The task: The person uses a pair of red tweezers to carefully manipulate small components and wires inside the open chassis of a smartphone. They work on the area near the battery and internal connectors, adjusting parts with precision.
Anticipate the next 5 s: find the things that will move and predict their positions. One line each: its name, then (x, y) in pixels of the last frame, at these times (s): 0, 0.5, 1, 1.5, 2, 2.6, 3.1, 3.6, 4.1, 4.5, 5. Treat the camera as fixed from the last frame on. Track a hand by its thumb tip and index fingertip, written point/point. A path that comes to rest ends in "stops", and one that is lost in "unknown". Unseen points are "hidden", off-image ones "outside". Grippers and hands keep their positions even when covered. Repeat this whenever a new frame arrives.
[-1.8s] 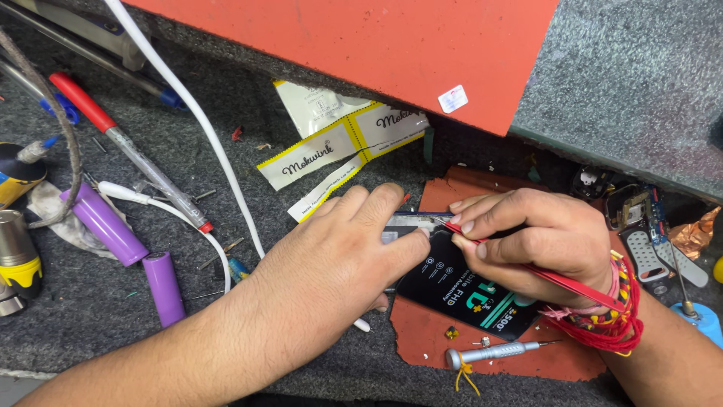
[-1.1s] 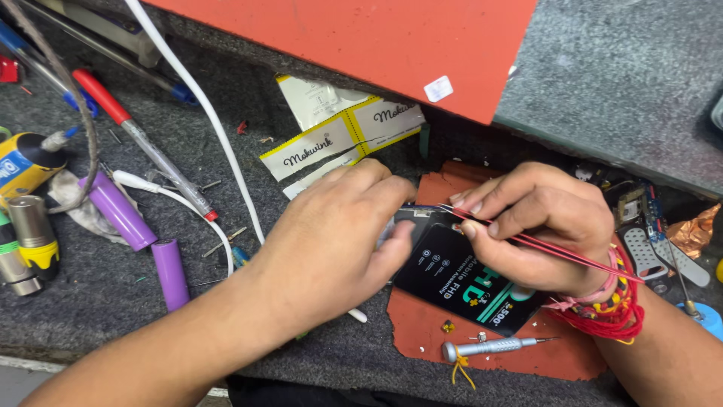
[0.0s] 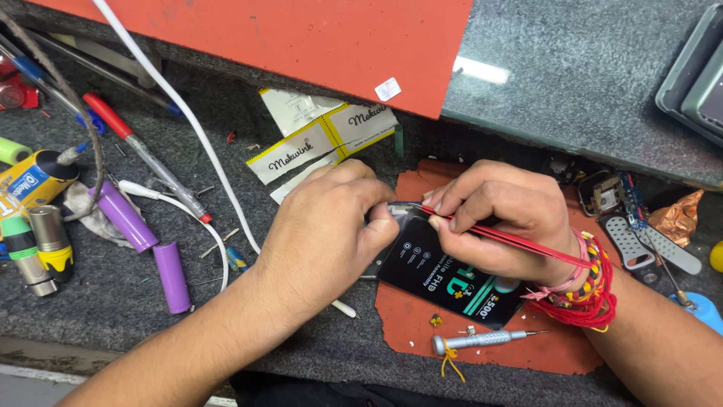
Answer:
red tweezers: (499, 236) (501, 234) (496, 230) (484, 239) (475, 239) (463, 247) (464, 249) (452, 241) (453, 232) (454, 233) (529, 225)
open smartphone chassis: (418, 241) (415, 238) (410, 234) (404, 231) (405, 231) (399, 232) (401, 236) stops
left hand: (386, 213)/(383, 206) (380, 209)/(382, 202) (364, 206)/(378, 185) (368, 203)/(375, 187) (362, 208)/(377, 187) (359, 210)/(374, 191) (357, 211)/(376, 190) (351, 215)/(375, 191) (348, 215)/(376, 194) (345, 212)/(374, 191) (360, 243)/(379, 184)
right hand: (436, 227)/(462, 230) (433, 224)/(459, 228) (425, 219)/(449, 224) (419, 222)/(446, 227) (410, 228)/(433, 226) (401, 234)/(419, 230) (399, 229)/(421, 231) (399, 241)/(402, 229) (401, 240)/(393, 226) (395, 226)/(403, 218) (451, 208)/(477, 210)

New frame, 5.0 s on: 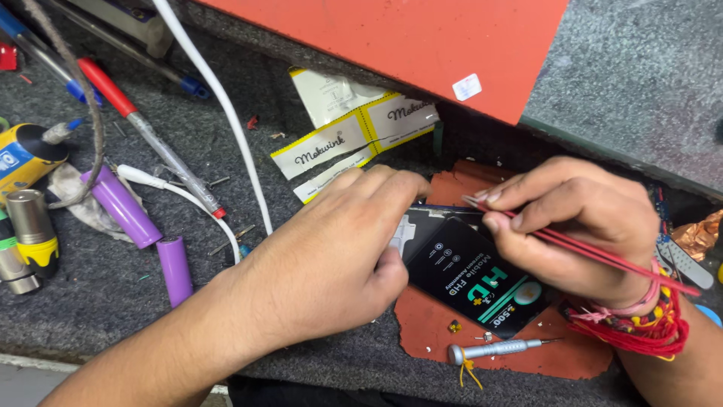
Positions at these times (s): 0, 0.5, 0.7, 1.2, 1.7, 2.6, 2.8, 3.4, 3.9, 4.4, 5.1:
red tweezers: (578, 246) (567, 267) (560, 266) (562, 264) (553, 264) (550, 262) (547, 262) (545, 258) (542, 265) stops
left hand: (389, 253)/(414, 191) (391, 303)/(449, 205) (393, 303)/(451, 213) (388, 295)/(419, 241) (390, 286)/(411, 247) (393, 274)/(410, 246) (389, 270)/(408, 248) (389, 283)/(417, 238) (388, 272)/(410, 245) (390, 284)/(413, 242) (389, 272)/(408, 245)
right hand: (488, 221)/(520, 226) (486, 241)/(523, 244) (484, 240)/(519, 244) (479, 240)/(516, 241) (474, 238)/(504, 239) (474, 238)/(506, 238) (472, 239)/(502, 237) (470, 232)/(505, 238) (464, 239)/(494, 243) stops

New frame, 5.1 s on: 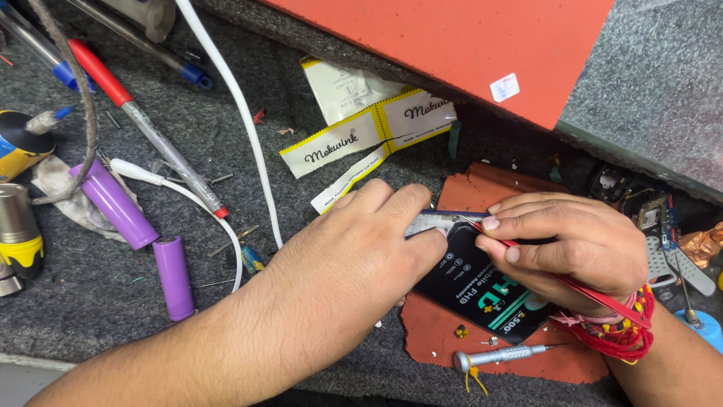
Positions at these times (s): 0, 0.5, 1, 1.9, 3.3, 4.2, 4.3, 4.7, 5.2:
red tweezers: (556, 276) (556, 276) (560, 273) (545, 264) (643, 321) (627, 333) (626, 333) (625, 335) (630, 330)
open smartphone chassis: (452, 251) (452, 250) (453, 252) (450, 251) (510, 253) (492, 250) stops
left hand: (400, 276)/(421, 249) (398, 276)/(422, 248) (401, 278)/(422, 253) (395, 277)/(422, 254) (444, 259)/(480, 208) (435, 308)/(472, 205) stops
right hand: (481, 243)/(513, 251) (479, 245)/(508, 250) (479, 243)/(514, 247) (476, 245)/(502, 240) (600, 277)/(639, 286) (578, 273)/(604, 296) stops

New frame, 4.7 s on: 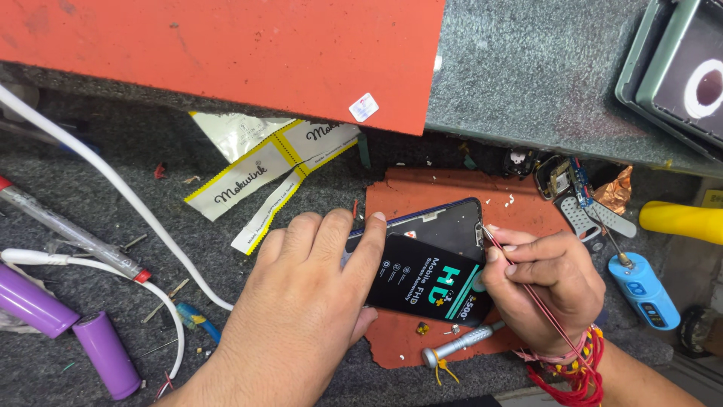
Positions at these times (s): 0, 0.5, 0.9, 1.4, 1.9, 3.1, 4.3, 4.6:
red tweezers: (540, 303) (545, 296) (540, 298) (523, 292) (529, 295) (519, 293) (515, 297) (515, 299)
left hand: (366, 322)/(375, 218) (365, 325)/(374, 220) (364, 322)/(373, 221) (361, 318)/(370, 221) (363, 315)/(370, 221) (352, 302)/(364, 226) (349, 294)/(363, 225) (351, 289)/(362, 224)
right hand: (489, 252)/(515, 269) (493, 251)/(519, 266) (490, 248)/(516, 265) (482, 246)/(506, 265) (484, 245)/(510, 263) (477, 243)/(501, 262) (475, 244)/(500, 269) (475, 244)/(500, 269)

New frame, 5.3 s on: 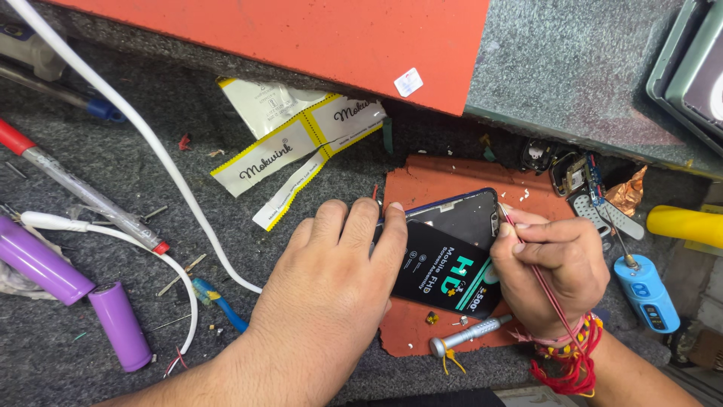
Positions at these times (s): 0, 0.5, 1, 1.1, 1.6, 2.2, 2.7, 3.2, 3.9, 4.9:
red tweezers: (541, 279) (537, 265) (539, 267) (537, 263) (550, 246) (603, 311) (512, 295) (501, 294) (496, 296) (496, 299)
black replacement phone screen with HD+ print: (443, 270) (443, 270) (443, 270) (443, 270) (443, 270) (443, 270) (451, 264) (436, 284) (428, 286) (429, 289)
open smartphone chassis: (420, 245) (421, 246) (422, 246) (422, 245) (428, 246) (450, 258) (445, 259) (426, 252) (426, 246) (436, 252)
left hand: (373, 273)/(388, 207) (371, 275)/(388, 209) (374, 275)/(392, 210) (373, 276)/(390, 209) (386, 316)/(397, 214) (384, 243)/(395, 210) (370, 221)/(390, 202) (389, 238)/(379, 229) (392, 230)/(377, 229) (419, 222)/(391, 225)
right hand: (500, 228)/(524, 249) (497, 223)/(523, 242) (497, 222)/(523, 241) (497, 222)/(523, 241) (515, 217)/(537, 225) (552, 258)/(547, 255) (463, 317)/(496, 235) (466, 324)/(473, 247) (466, 320)/(470, 250) (462, 324)/(466, 253)

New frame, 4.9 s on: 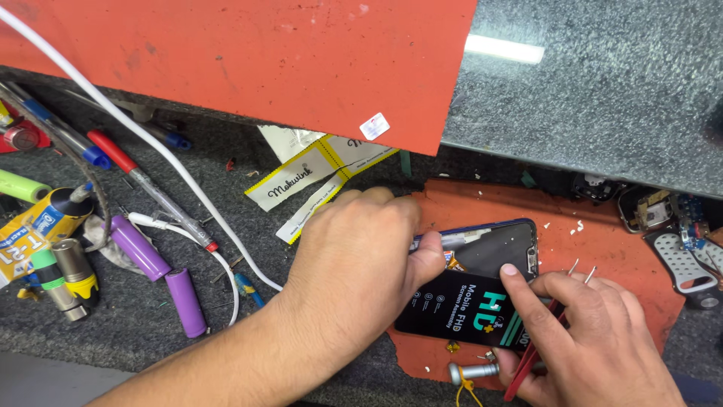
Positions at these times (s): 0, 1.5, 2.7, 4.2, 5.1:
red tweezers: (542, 333) (538, 332) (539, 331) (567, 336) (650, 318)
black replacement phone screen with HD+ print: (465, 309) (463, 308) (466, 306) (484, 318) (494, 307)
open smartphone chassis: (447, 271) (448, 270) (448, 268) (424, 267) (432, 272)
left hand: (433, 238)/(404, 239) (439, 243)/(408, 241) (410, 261)/(398, 251) (395, 256)/(373, 258) (369, 290)/(389, 243)
right hand: (502, 353)/(508, 276) (502, 351)/(509, 272) (501, 352)/(511, 273) (517, 351)/(533, 279) (565, 355)/(567, 272)

